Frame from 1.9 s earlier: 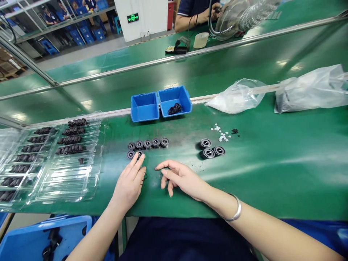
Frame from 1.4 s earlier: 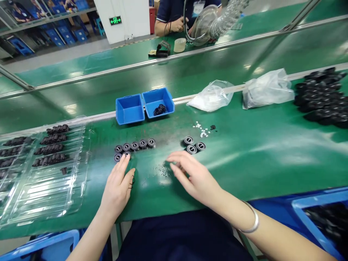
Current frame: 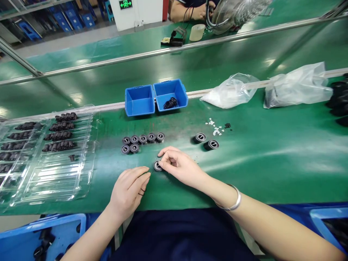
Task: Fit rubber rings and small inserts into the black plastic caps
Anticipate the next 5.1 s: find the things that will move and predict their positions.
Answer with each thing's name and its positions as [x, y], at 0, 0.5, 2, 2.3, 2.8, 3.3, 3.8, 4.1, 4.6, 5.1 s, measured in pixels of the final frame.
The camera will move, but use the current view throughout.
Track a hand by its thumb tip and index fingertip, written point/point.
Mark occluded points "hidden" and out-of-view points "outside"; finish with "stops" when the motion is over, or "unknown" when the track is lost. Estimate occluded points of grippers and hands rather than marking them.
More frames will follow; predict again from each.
black round plastic cap: [158, 166] [159, 165] [159, 168] [157, 167] [157, 168] [158, 166] [157, 162] [145, 149] stops
black round plastic cap: [200, 138] [200, 138] [200, 138] [200, 138] [200, 138] [200, 138] [200, 138] [200, 138] [200, 138] [175, 156]
bunch of thin black rubber rings: [141, 192] hidden hidden hidden hidden hidden hidden hidden [138, 183] [148, 182]
left hand: [145, 181]/[152, 175] [151, 187]/[160, 181] [153, 190]/[162, 185] [151, 190]/[160, 183] [152, 191]/[164, 183] [149, 190]/[161, 180] [151, 185]/[159, 175] [142, 170]/[149, 164] [138, 176]/[145, 172] [145, 179]/[152, 178]
right hand: [160, 163]/[166, 168] [158, 161]/[158, 162] [159, 161]/[154, 161] [156, 158]/[153, 158] [157, 161]/[153, 159] [157, 161]/[154, 159] [159, 159]/[156, 156] [162, 161]/[157, 158] [183, 152]/[176, 140] [177, 163]/[169, 153]

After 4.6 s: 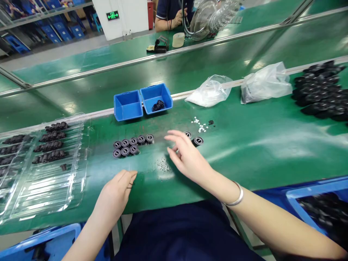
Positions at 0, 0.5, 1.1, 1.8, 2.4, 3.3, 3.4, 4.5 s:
black round plastic cap: [188, 136] [165, 155] [152, 162] [154, 163] [152, 161] [156, 167] [157, 167] [155, 169]
bunch of thin black rubber rings: [130, 186] [141, 183] [143, 182] hidden hidden hidden hidden hidden
left hand: [131, 179]/[137, 174] [138, 181]/[144, 179] [144, 182]/[150, 180] [143, 181]/[150, 175] [149, 185]/[155, 179] [151, 190]/[158, 185] stops
right hand: [170, 151]/[164, 141] [166, 162]/[158, 153] [149, 181]/[152, 184] [157, 160]/[161, 163] [155, 159]/[157, 159] [158, 165]/[150, 163] [160, 168]/[151, 161] [154, 162]/[150, 164]

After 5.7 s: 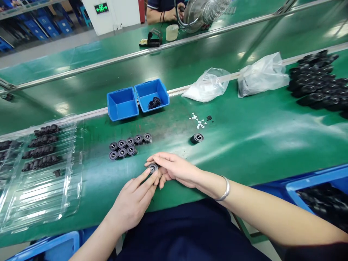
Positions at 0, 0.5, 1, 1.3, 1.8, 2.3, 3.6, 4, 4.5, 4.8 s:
black round plastic cap: [153, 169] [146, 154] [140, 146] stops
black round plastic cap: [197, 138] [197, 138] [194, 140] [193, 141] [159, 162] [161, 163] [160, 167] stops
left hand: [149, 193]/[159, 183] [143, 180]/[150, 172] [141, 170]/[146, 164] [143, 178]/[151, 170] [151, 180]/[156, 167] [149, 180]/[154, 169] [156, 190]/[163, 181] [157, 191]/[163, 182] [160, 194]/[166, 184] [161, 194]/[166, 186]
right hand: [153, 159]/[150, 163] [159, 161]/[154, 155] [194, 150]/[187, 147] [196, 144]/[192, 139] [160, 178]/[159, 176] [164, 160]/[169, 165] [156, 161]/[154, 163] [164, 165]/[155, 161] [166, 169]/[156, 163] [161, 165]/[154, 164]

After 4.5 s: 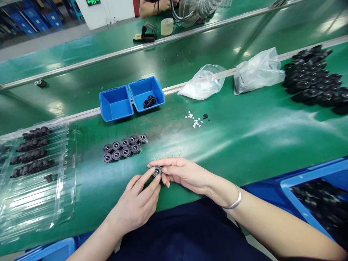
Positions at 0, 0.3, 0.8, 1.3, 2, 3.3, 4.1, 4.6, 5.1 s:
black round plastic cap: [157, 171] [156, 171] [156, 170] [155, 171] [156, 171] [149, 151] [145, 149] stops
left hand: [156, 197]/[162, 186] [157, 196]/[162, 187] [157, 196]/[163, 186] [155, 198]/[162, 187] [155, 198]/[161, 188] [155, 182]/[158, 165] [144, 165]/[140, 157] [141, 163]/[141, 156] [143, 162]/[142, 153]
right hand: [162, 171]/[151, 165] [157, 167]/[150, 166] [156, 165]/[151, 165] [155, 165]/[152, 165] [156, 164]/[153, 166] [159, 151]/[157, 146] [140, 140]/[137, 134] stops

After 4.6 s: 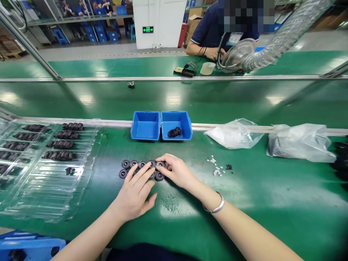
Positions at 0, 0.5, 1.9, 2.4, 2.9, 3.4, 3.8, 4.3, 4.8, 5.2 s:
bunch of small black inserts: [59, 155] [59, 155] [59, 155] [59, 155] [59, 155] [58, 152] [56, 156] [52, 161] [47, 167] [106, 172]
left hand: [153, 192]/[155, 185] [155, 191]/[156, 182] [161, 194]/[159, 183] [74, 169]/[69, 161] [62, 164]/[62, 162] [73, 152]/[61, 144] [67, 148]/[58, 146] [52, 145]/[46, 144] [42, 167]/[55, 154] [97, 172]/[114, 159]
right hand: [158, 167]/[155, 163] [160, 166]/[156, 161] [159, 168]/[156, 163] [162, 161]/[158, 160] stops

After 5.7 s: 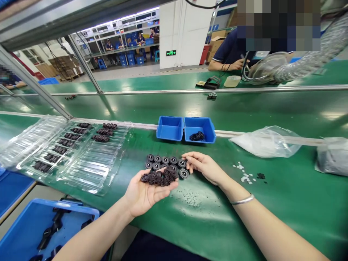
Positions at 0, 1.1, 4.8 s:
bunch of small black inserts: [160, 177] [161, 187] hidden
left hand: [151, 170]/[167, 171] [163, 199]/[162, 167] unknown
right hand: [186, 157]/[182, 157] [178, 195]/[169, 175] unknown

